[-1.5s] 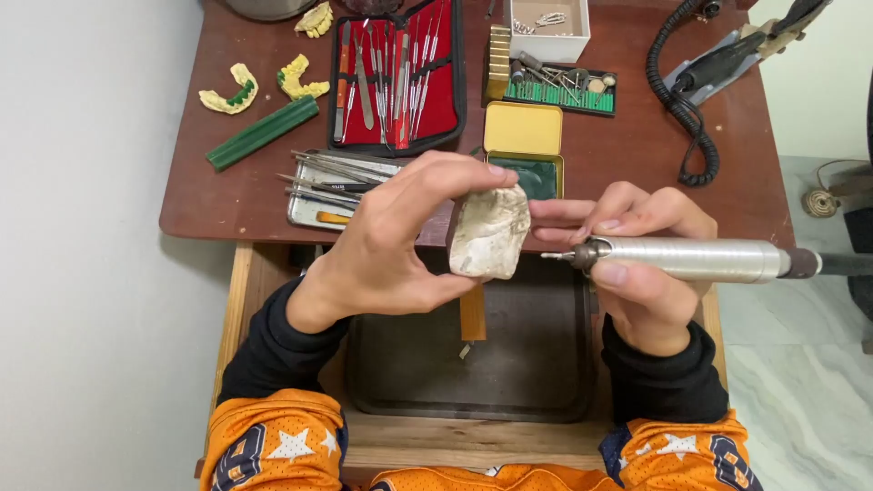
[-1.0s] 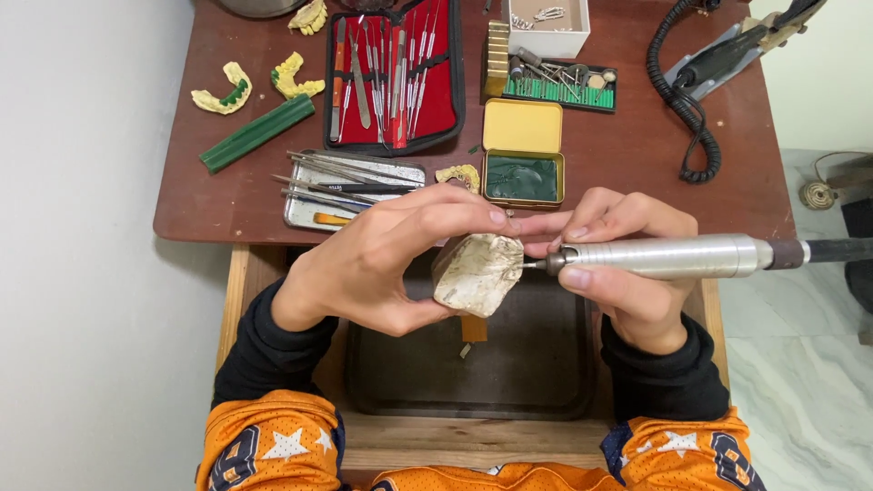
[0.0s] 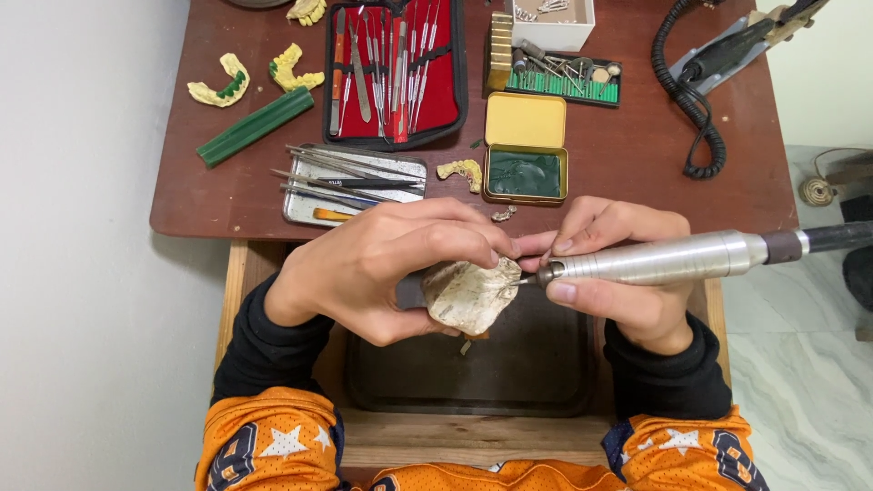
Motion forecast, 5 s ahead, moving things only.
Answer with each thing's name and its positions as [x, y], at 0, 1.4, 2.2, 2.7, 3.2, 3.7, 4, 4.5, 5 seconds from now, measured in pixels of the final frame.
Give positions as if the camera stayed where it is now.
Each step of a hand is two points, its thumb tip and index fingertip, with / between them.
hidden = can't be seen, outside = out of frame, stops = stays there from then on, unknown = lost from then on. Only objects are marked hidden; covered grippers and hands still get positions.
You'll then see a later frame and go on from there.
silver rotary tool handpiece: [660, 262] [650, 264] [657, 267] [652, 264] [652, 263] [650, 272] [654, 272] [651, 279] [654, 272]
left hand: [472, 322]/[496, 262] [465, 336]/[484, 272] [464, 334]/[482, 270] [465, 338]/[481, 270] [467, 334]/[479, 270] [468, 338]/[481, 267] stops

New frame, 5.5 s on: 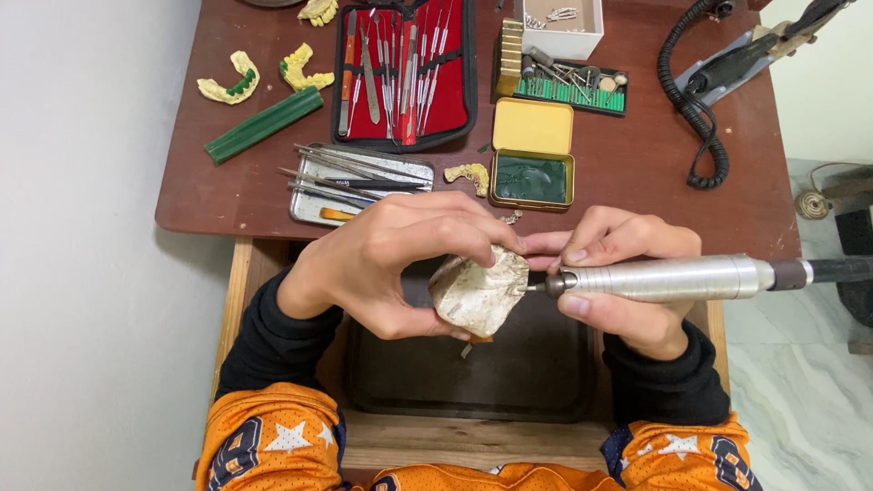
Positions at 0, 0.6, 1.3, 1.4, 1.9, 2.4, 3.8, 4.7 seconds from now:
off-white stone block: [479, 292] [480, 295] [480, 296] [481, 296] [420, 137] outside [289, 26] [289, 26]
silver rotary tool handpiece: [667, 280] [670, 284] [671, 286] [671, 286] [694, 265] [694, 268] [716, 254] [678, 269]
small silver dental grill: [510, 218] [510, 218] [510, 218] [510, 218] [510, 218] [510, 218] [533, 206] [534, 237]
left hand: [481, 344]/[489, 264] [480, 337]/[487, 271] [481, 338]/[487, 274] [480, 338]/[488, 275] [441, 189]/[401, 104] [292, 0]/outside [519, 215]/[517, 206] [535, 250]/[518, 236]
right hand: [567, 301]/[583, 261] [569, 306]/[587, 265] [568, 309]/[585, 265] [568, 309]/[584, 266] [602, 283]/[619, 244] [606, 285]/[623, 243] [624, 257]/[641, 223] [600, 273]/[614, 243]

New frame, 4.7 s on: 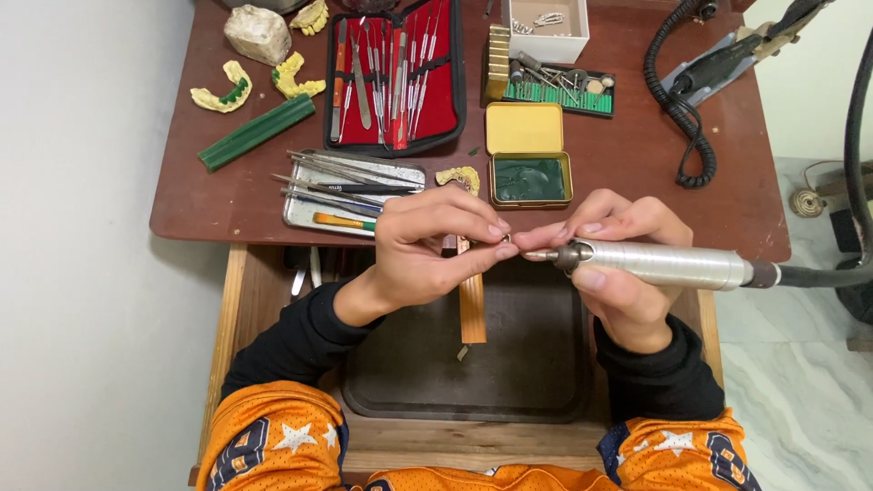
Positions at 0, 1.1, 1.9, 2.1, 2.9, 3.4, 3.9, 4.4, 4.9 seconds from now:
silver rotary tool handpiece: [660, 265] [658, 296] [659, 306] [658, 300] [647, 305] [648, 308] [656, 314] stops
small silver dental grill: [506, 239] [483, 252] [493, 257] [486, 260] [507, 261] [509, 265] [516, 270] stops
left hand: [518, 249]/[499, 235] [476, 254]/[479, 236] [496, 278]/[473, 254] [485, 271]/[477, 258] [492, 278]/[492, 272] [494, 286]/[497, 279] [499, 290]/[502, 284] stops
right hand: [582, 271]/[595, 240] [570, 303]/[591, 264] [563, 319]/[582, 272] [560, 312]/[585, 270] [536, 300]/[566, 263] [533, 302]/[565, 270] [536, 305]/[570, 276] stops

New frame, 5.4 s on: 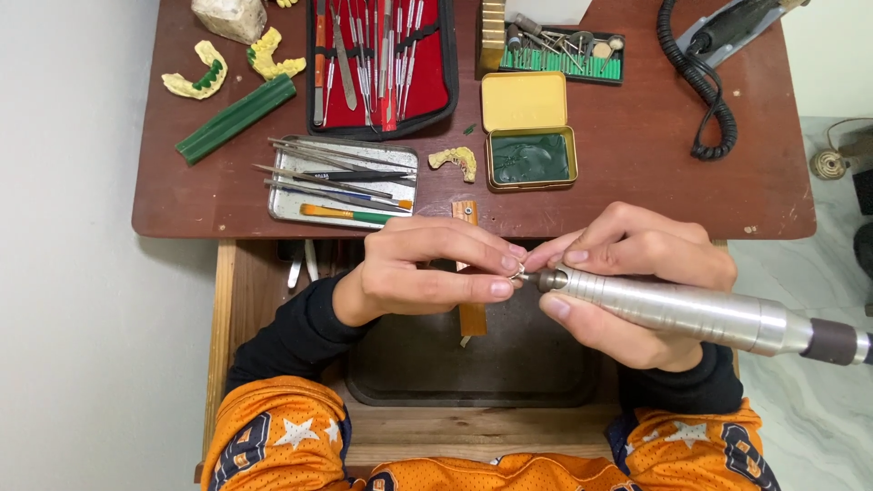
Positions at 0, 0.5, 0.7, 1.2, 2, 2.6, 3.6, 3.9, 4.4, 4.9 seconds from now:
silver rotary tool handpiece: [674, 308] [674, 310] [675, 311] [676, 313] [675, 308] [679, 293] [662, 327] [662, 323] [664, 296] [666, 285]
left hand: [505, 290]/[509, 284] [507, 291]/[510, 284] [505, 293]/[511, 286] [503, 293]/[508, 286] [505, 287]/[504, 285] [519, 298]/[510, 276] [497, 281]/[518, 249] [497, 277]/[523, 248] [499, 264]/[529, 242] [498, 259]/[531, 239]
right hand: [544, 300]/[582, 277] [544, 299]/[582, 278] [546, 300]/[583, 278] [544, 303]/[584, 281] [544, 303]/[583, 282] [549, 304]/[580, 275] [532, 318]/[566, 274] [534, 314]/[567, 270] [536, 295]/[575, 259] [546, 288]/[584, 249]

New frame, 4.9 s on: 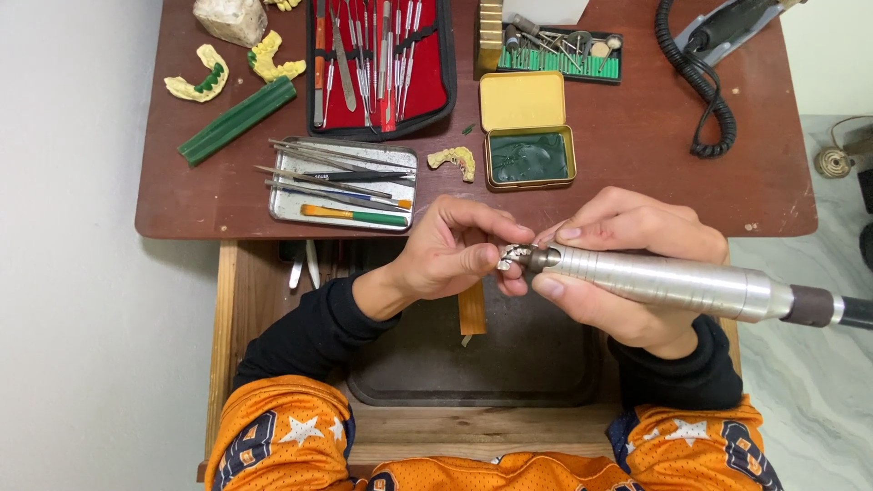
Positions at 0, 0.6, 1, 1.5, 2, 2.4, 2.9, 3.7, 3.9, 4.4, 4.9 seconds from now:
silver rotary tool handpiece: [660, 281] [665, 259] [665, 255] [662, 269] [665, 268] stops
right hand: [541, 285]/[578, 246] [547, 277]/[572, 243] [551, 276]/[571, 239] [542, 272]/[576, 239] [548, 271]/[581, 233] [548, 270]/[584, 236] [553, 270]/[583, 235] stops

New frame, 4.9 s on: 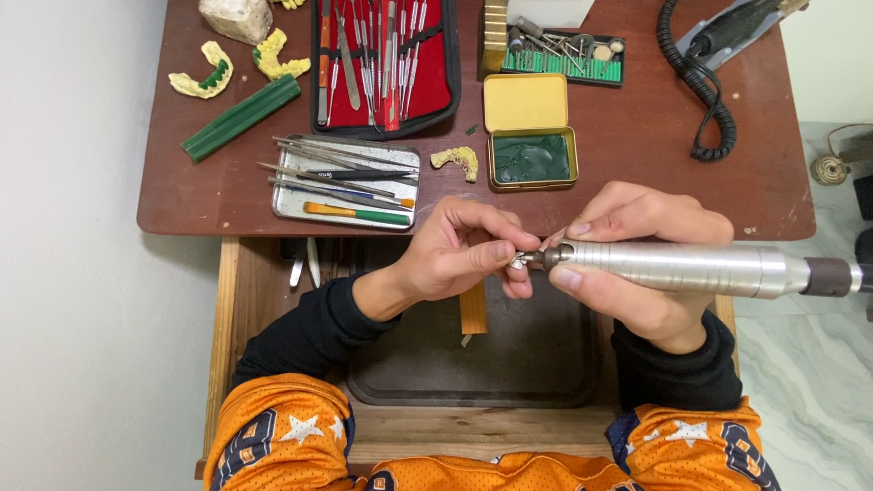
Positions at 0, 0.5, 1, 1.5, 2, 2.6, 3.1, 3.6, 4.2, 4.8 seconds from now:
silver rotary tool handpiece: [674, 267] [684, 270] [693, 307] [677, 316] [672, 312] [678, 308] [674, 310] [674, 322] stops
small silver dental grill: [520, 259] [524, 256] [502, 249] [505, 278] [507, 281] [507, 289] stops
left hand: [510, 253]/[533, 245] [510, 255]/[531, 243] [500, 265]/[505, 237] [511, 279]/[508, 266] [510, 277]/[509, 270] [510, 280]/[510, 275] [509, 278]/[509, 277] [507, 283]/[506, 279] stops
right hand: [560, 274]/[587, 238] [566, 276]/[596, 239] [571, 300]/[606, 261] [550, 309]/[591, 266] [546, 306]/[583, 269] [550, 308]/[588, 272] [550, 310]/[584, 275] [547, 315]/[579, 276] stops

